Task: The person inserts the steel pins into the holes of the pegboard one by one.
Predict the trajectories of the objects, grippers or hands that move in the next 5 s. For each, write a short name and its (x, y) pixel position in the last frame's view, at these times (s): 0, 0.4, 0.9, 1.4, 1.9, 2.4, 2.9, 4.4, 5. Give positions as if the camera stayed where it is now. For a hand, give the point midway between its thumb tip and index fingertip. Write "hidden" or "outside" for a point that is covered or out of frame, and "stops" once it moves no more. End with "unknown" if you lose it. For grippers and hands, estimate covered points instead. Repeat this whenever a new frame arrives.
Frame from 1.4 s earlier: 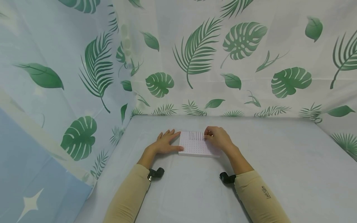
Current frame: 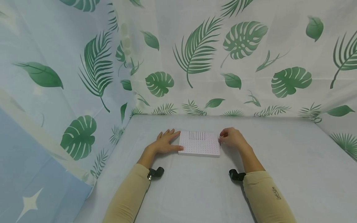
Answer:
thin steel pin: hidden hidden hidden (221, 143) (221, 142) (222, 141) hidden (219, 128) (211, 131)
right hand: (225, 138) (226, 139) (227, 139) (228, 138) (228, 139) (230, 140) (230, 139) (223, 127) (217, 129)

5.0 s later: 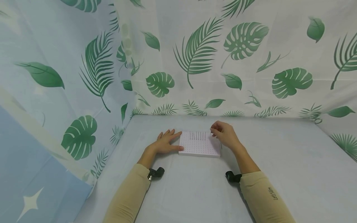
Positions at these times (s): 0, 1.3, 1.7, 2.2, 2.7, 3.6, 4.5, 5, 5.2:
thin steel pin: (221, 146) (221, 146) (221, 146) (221, 146) (221, 146) (221, 145) (225, 141) (224, 133) (224, 130)
right hand: (217, 129) (214, 137) (214, 139) (214, 138) (220, 133) (226, 141) (232, 141) (233, 135) (229, 131)

